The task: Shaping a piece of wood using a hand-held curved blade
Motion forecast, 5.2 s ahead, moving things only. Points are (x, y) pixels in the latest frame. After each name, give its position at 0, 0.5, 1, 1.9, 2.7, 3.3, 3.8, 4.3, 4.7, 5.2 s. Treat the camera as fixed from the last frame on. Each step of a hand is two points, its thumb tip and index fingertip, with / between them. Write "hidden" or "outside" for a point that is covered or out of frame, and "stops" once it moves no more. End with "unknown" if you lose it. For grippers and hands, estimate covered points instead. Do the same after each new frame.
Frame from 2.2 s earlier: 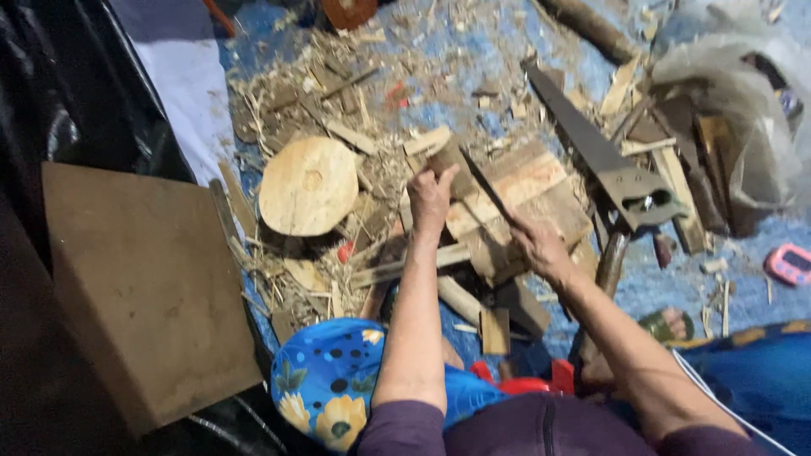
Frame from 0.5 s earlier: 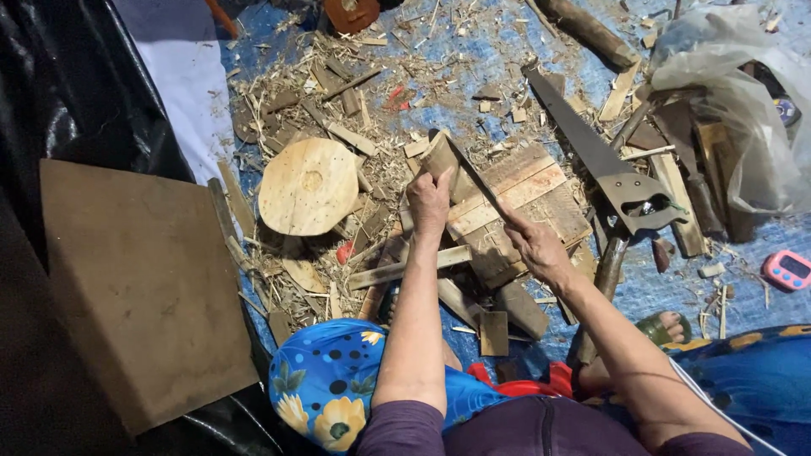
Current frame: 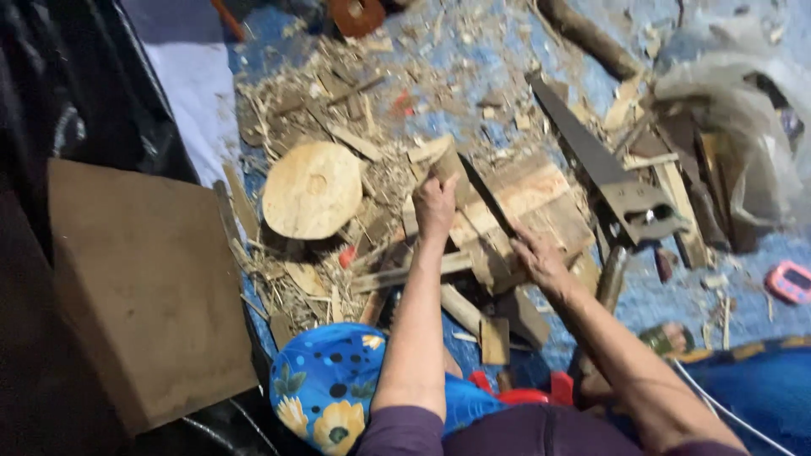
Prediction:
flat pale wooden slat: (450, 175) (451, 174) (448, 170) (448, 176) (451, 179) (454, 171) (465, 191) (452, 199) (442, 191) (445, 193)
curved billhook with long wooden handle: (507, 225) (507, 221) (503, 222) (503, 224) (508, 236) (593, 179) (600, 183) (522, 214) (492, 240) (491, 238)
left hand: (458, 169)/(450, 181) (460, 175)/(451, 187) (461, 175)/(449, 189) (457, 169)/(448, 187) (455, 174)/(445, 189) (432, 177)/(410, 158) (408, 162)/(408, 147) (398, 166)/(415, 155) (409, 162)/(413, 146) (406, 167)/(429, 172)
right hand: (507, 237)/(506, 219) (513, 244)/(507, 224) (510, 241)/(502, 219) (511, 239)/(504, 217) (516, 251)/(512, 233) (588, 187)/(576, 170) (567, 196)/(579, 172) (520, 225)/(518, 204) (493, 258)/(487, 230) (497, 260)/(489, 232)

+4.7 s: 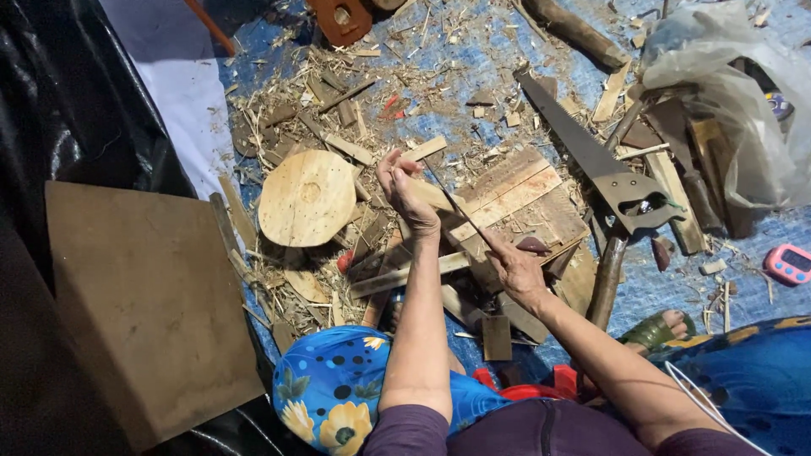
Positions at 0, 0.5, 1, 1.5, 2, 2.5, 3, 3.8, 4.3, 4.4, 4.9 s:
flat pale wooden slat: (431, 195) (435, 197) (426, 189) (433, 187) (442, 188) (444, 196) (444, 191) (432, 193) (460, 171) (457, 166) (454, 167)
curved billhook with long wooden handle: (487, 239) (486, 238) (477, 229) (491, 229) (480, 233) (497, 237) (497, 233) (513, 220) stops
left hand: (396, 168)/(400, 151) (394, 173)/(417, 177) (395, 164)/(410, 172) (391, 167)/(412, 176) (395, 161)/(412, 173) (403, 165)/(421, 179) (409, 163)/(424, 172) (373, 169)/(376, 159) (463, 151)/(449, 145) (461, 147)/(447, 144) (452, 151)/(441, 135)
right hand: (488, 258)/(481, 230) (492, 259)/(483, 232) (491, 256)/(480, 232) (500, 257)/(490, 230) (495, 257)/(481, 233) (507, 258)/(496, 230) (510, 257)/(499, 231) (516, 238)/(511, 213) (511, 240)/(505, 215) (513, 239)/(508, 214) (514, 236)/(510, 210)

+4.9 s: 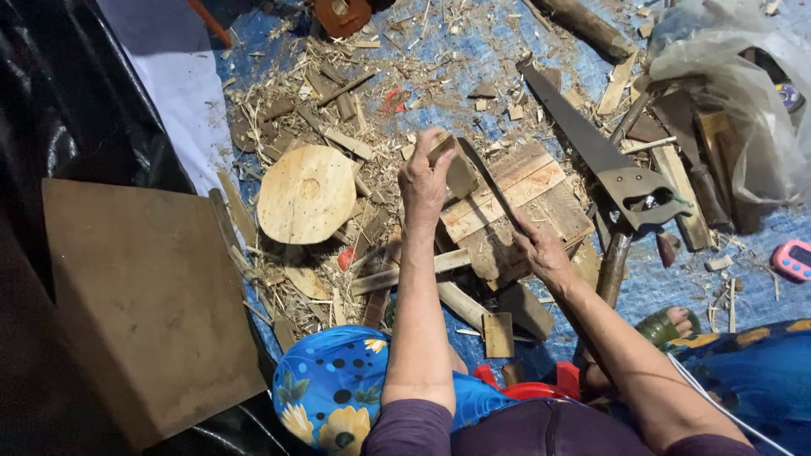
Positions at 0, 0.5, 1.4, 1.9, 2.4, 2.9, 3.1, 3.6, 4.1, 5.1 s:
flat pale wooden slat: (454, 167) (457, 162) (459, 155) (455, 142) (457, 149) (454, 146) (445, 164) (439, 173) (441, 173) (474, 192)
curved billhook with long wooden handle: (514, 220) (507, 220) (499, 227) (490, 219) (486, 219) (489, 220) (491, 228) (539, 204) (586, 205) (640, 243)
left hand: (452, 151)/(441, 135) (464, 162)/(453, 177) (467, 156)/(459, 174) (468, 150)/(459, 166) (467, 157)/(457, 176) (463, 157)/(455, 175) (448, 161)/(444, 172) (399, 167)/(396, 169) (391, 168)/(391, 166) (475, 179)/(468, 170)
right hand: (516, 236)/(511, 210) (513, 233)/(508, 209) (514, 239)/(509, 221) (512, 234)/(505, 213) (511, 237)/(504, 216) (508, 237)/(502, 215) (510, 237)/(503, 215) (541, 209)/(538, 180) (569, 206)/(570, 191) (561, 221)/(570, 208)

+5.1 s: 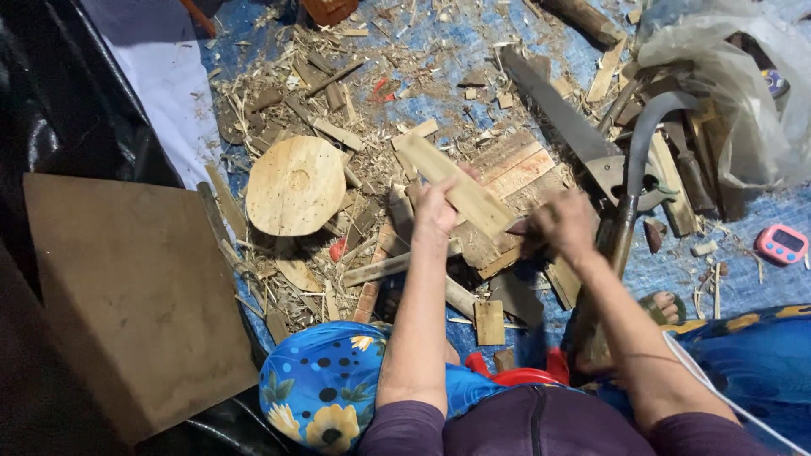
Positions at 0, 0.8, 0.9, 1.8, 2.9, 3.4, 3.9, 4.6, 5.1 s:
flat pale wooden slat: (456, 186) (486, 196) (484, 195) (508, 234) (502, 209) (497, 209) (486, 221) (490, 197) (497, 203)
small dark reddish sandpaper piece: (522, 227) (537, 200) (532, 181) (541, 198) (539, 200) (486, 211) (486, 216) (556, 191) (545, 178)
left hand: (456, 173)/(449, 165) (484, 236)/(475, 214) (479, 234)/(468, 214) (488, 244)/(478, 224) (473, 233)/(463, 222) (464, 220)/(457, 222) (454, 214)/(459, 227) (438, 209)/(440, 214) (471, 232)/(452, 198)
right hand: (542, 213)/(550, 200) (537, 191)/(544, 188) (525, 178)/(527, 175) (527, 194)/(522, 188) (534, 206)/(533, 203) (490, 223)/(483, 213) (483, 226)/(476, 216) (561, 183)/(560, 178) (541, 180)/(541, 175)

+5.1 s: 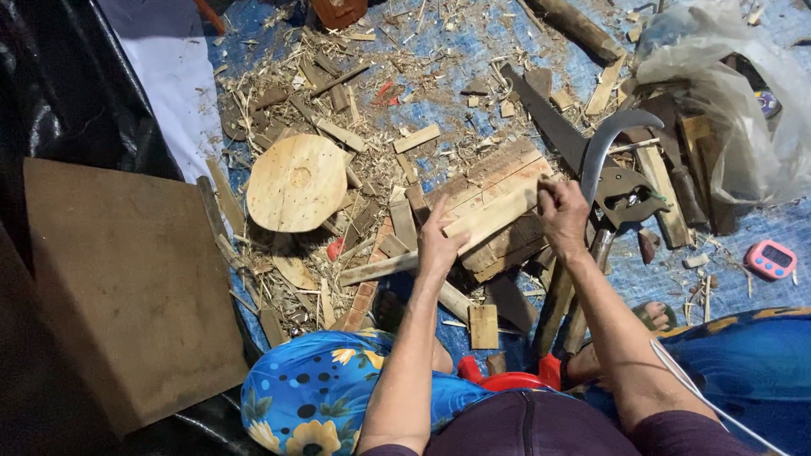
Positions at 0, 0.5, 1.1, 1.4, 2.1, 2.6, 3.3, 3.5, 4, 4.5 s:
small dark reddish sandpaper piece: (545, 187) (508, 199) (524, 195) (506, 197) (479, 218) (464, 216) (529, 197) (506, 205) (502, 206) (471, 218)
left hand: (470, 238)/(452, 203) (448, 225)/(447, 215) (444, 221)/(444, 214) (449, 225)/(438, 218) (448, 229)/(442, 224) (450, 226)/(442, 221) (440, 228)/(435, 224) (444, 230)/(437, 226) (442, 228)/(435, 224) (442, 224)/(436, 219)
right hand: (541, 190)/(541, 184) (497, 212)/(496, 206) (514, 211)/(511, 203) (502, 203)/(495, 196) (481, 219)/(475, 224) (468, 223)/(462, 219) (523, 203)/(521, 194) (499, 208)/(495, 205) (501, 206)/(496, 213) (472, 219)/(469, 225)

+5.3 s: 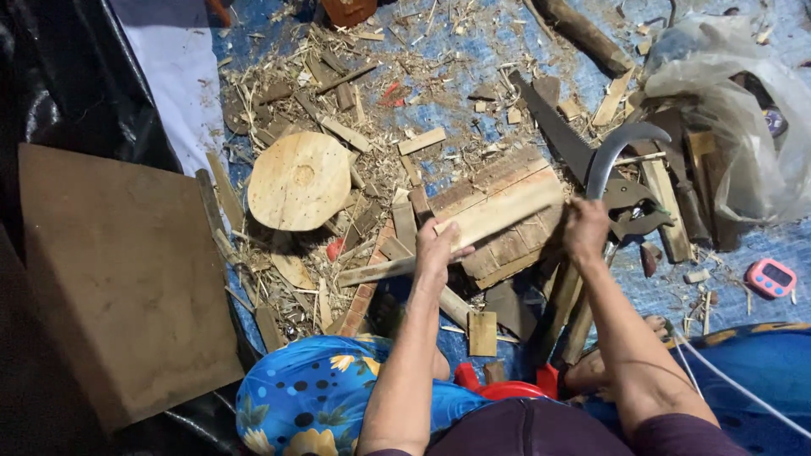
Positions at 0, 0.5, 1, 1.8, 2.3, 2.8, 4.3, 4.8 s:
flat pale wooden slat: (499, 213) (506, 212) (489, 216) (527, 223) (507, 244) (512, 249) (507, 240) (504, 258)
small dark reddish sandpaper piece: (569, 210) (479, 218) (538, 200) (549, 198) (556, 197) (501, 227) (547, 203) (511, 226)
left hand: (451, 223)/(446, 218) (469, 231)/(458, 218) (463, 215)/(452, 208) (525, 254)/(504, 239) (502, 262)/(498, 246) (501, 268)/(501, 253) (505, 289)/(484, 258) (490, 271)/(487, 257)
right hand: (564, 213)/(561, 201) (487, 220)/(484, 223) (536, 200)/(532, 193) (541, 196)/(541, 195) (547, 206)/(557, 191) (504, 232)/(499, 232) (540, 211)/(539, 202) (509, 233)/(506, 230)

